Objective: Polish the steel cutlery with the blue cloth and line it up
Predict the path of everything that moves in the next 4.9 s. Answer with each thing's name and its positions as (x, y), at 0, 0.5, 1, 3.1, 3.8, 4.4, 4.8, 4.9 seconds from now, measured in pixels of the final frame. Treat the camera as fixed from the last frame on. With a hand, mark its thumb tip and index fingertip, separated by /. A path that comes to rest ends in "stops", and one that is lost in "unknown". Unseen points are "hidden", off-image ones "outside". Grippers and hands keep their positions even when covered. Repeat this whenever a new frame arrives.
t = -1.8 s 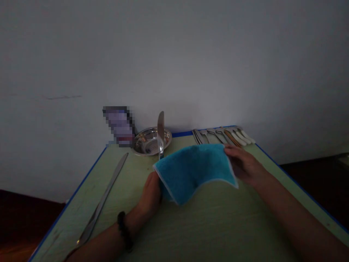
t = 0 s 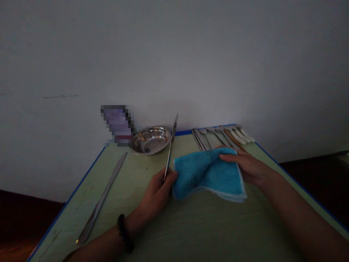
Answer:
blue cloth: (208, 173) (204, 161) (199, 177) hidden hidden (191, 166) (196, 171) (198, 170)
steel table knife: (170, 153) (186, 164) (190, 170) (189, 173) (188, 174) (192, 174) (189, 172) (189, 172)
left hand: (178, 172)/(171, 184) (184, 178)/(184, 191) (187, 183)/(186, 201) (187, 182)/(184, 202) (185, 188)/(182, 197) (194, 200)/(190, 202) (190, 184)/(187, 201) (190, 184)/(188, 198)
right hand: (219, 157)/(216, 152) (222, 143)/(212, 146) (198, 165)/(187, 165) unknown

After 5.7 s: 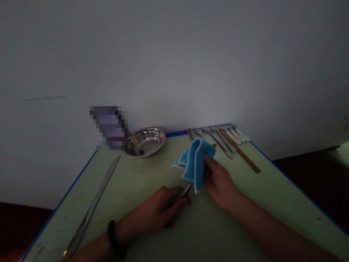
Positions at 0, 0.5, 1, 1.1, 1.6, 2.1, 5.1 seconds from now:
blue cloth: (195, 162) (215, 150) (195, 134) (189, 129) (183, 144) (178, 144) (200, 134)
steel table knife: (194, 180) (199, 179) (172, 155) (177, 154) (178, 162) (177, 159) (187, 158)
left hand: (189, 200)/(186, 212) (187, 196)/(191, 203) (166, 166)/(169, 185) (168, 167)/(168, 189) (171, 170)/(170, 190) (171, 168)/(172, 188) (172, 175)/(168, 200)
right hand: (204, 153)/(199, 155) (222, 145)/(215, 144) unknown

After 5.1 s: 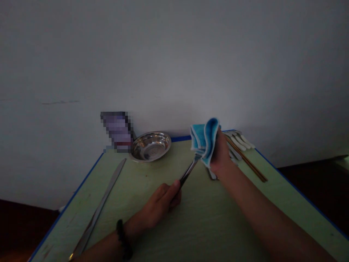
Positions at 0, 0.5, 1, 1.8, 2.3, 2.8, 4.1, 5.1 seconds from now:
blue cloth: (206, 140) (217, 136) (198, 145) (213, 135) (196, 143) (172, 163) (188, 157) (203, 131)
steel table knife: (194, 164) (195, 161) (192, 165) (197, 168) (190, 171) (177, 171) (188, 167) (189, 162)
left hand: (179, 180)/(174, 207) (177, 178)/(175, 197) (186, 186)/(184, 195) (185, 194)/(174, 210) (181, 187)/(170, 214) (178, 182)/(172, 200) (181, 179)/(175, 202) (176, 175)/(171, 197)
right hand: (215, 122)/(203, 129) (228, 116)/(219, 128) (210, 125)/(200, 135) (224, 122)/(212, 123) (211, 127)/(198, 132) (184, 141)/(177, 148) (200, 135)/(188, 145) (207, 123)/(204, 121)

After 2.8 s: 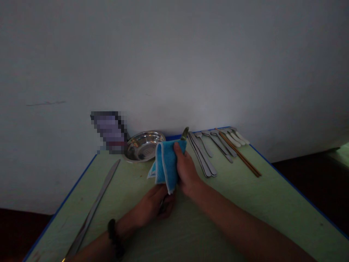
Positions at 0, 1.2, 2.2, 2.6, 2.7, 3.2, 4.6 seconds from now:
blue cloth: (167, 163) (183, 156) (197, 130) (202, 126) (200, 128) (199, 137) (188, 142)
steel table knife: (172, 171) (183, 166) (184, 161) (186, 163) (185, 164) (189, 168) (176, 162)
left hand: (172, 182)/(167, 201) (176, 179)/(170, 202) (171, 175)/(166, 197) (173, 177)/(167, 198) (174, 178)/(168, 200) (179, 184)/(174, 204) (173, 177)/(174, 181)
right hand: (179, 140)/(172, 147) (194, 134)/(182, 144) (202, 122)/(198, 119) (211, 118)/(208, 116) (213, 117)/(207, 118) (203, 120)/(199, 125) (199, 125)/(198, 122)

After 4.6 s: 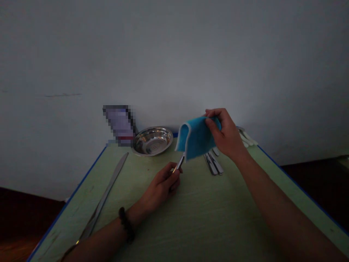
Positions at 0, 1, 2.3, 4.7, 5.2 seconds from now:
blue cloth: (197, 137) (206, 151) (178, 143) (207, 145) (216, 140)
steel table knife: (183, 157) (188, 165) (180, 159) (193, 162) (193, 162)
left hand: (180, 171)/(181, 175) (184, 177)/(186, 181) (180, 167)/(178, 179) (184, 175)/(186, 184) (185, 177)/(186, 185)
right hand: (209, 120)/(209, 118) (208, 132)/(198, 127) (183, 138)/(184, 145) (210, 131)/(207, 144) unknown

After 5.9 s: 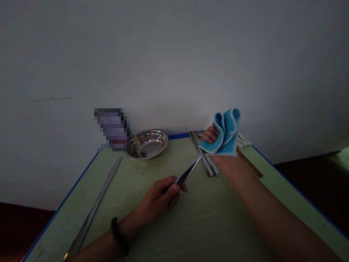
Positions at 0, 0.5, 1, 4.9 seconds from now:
blue cloth: (225, 134) (195, 153) (232, 130) (171, 160)
steel table knife: (196, 162) (188, 165) (198, 165) (170, 179)
left hand: (179, 184)/(184, 193) (184, 180)/(180, 192) (182, 187)/(173, 203) (172, 191)/(172, 192)
right hand: (221, 124)/(222, 132) (199, 137)/(197, 146) (232, 121)/(230, 129) (184, 146)/(176, 152)

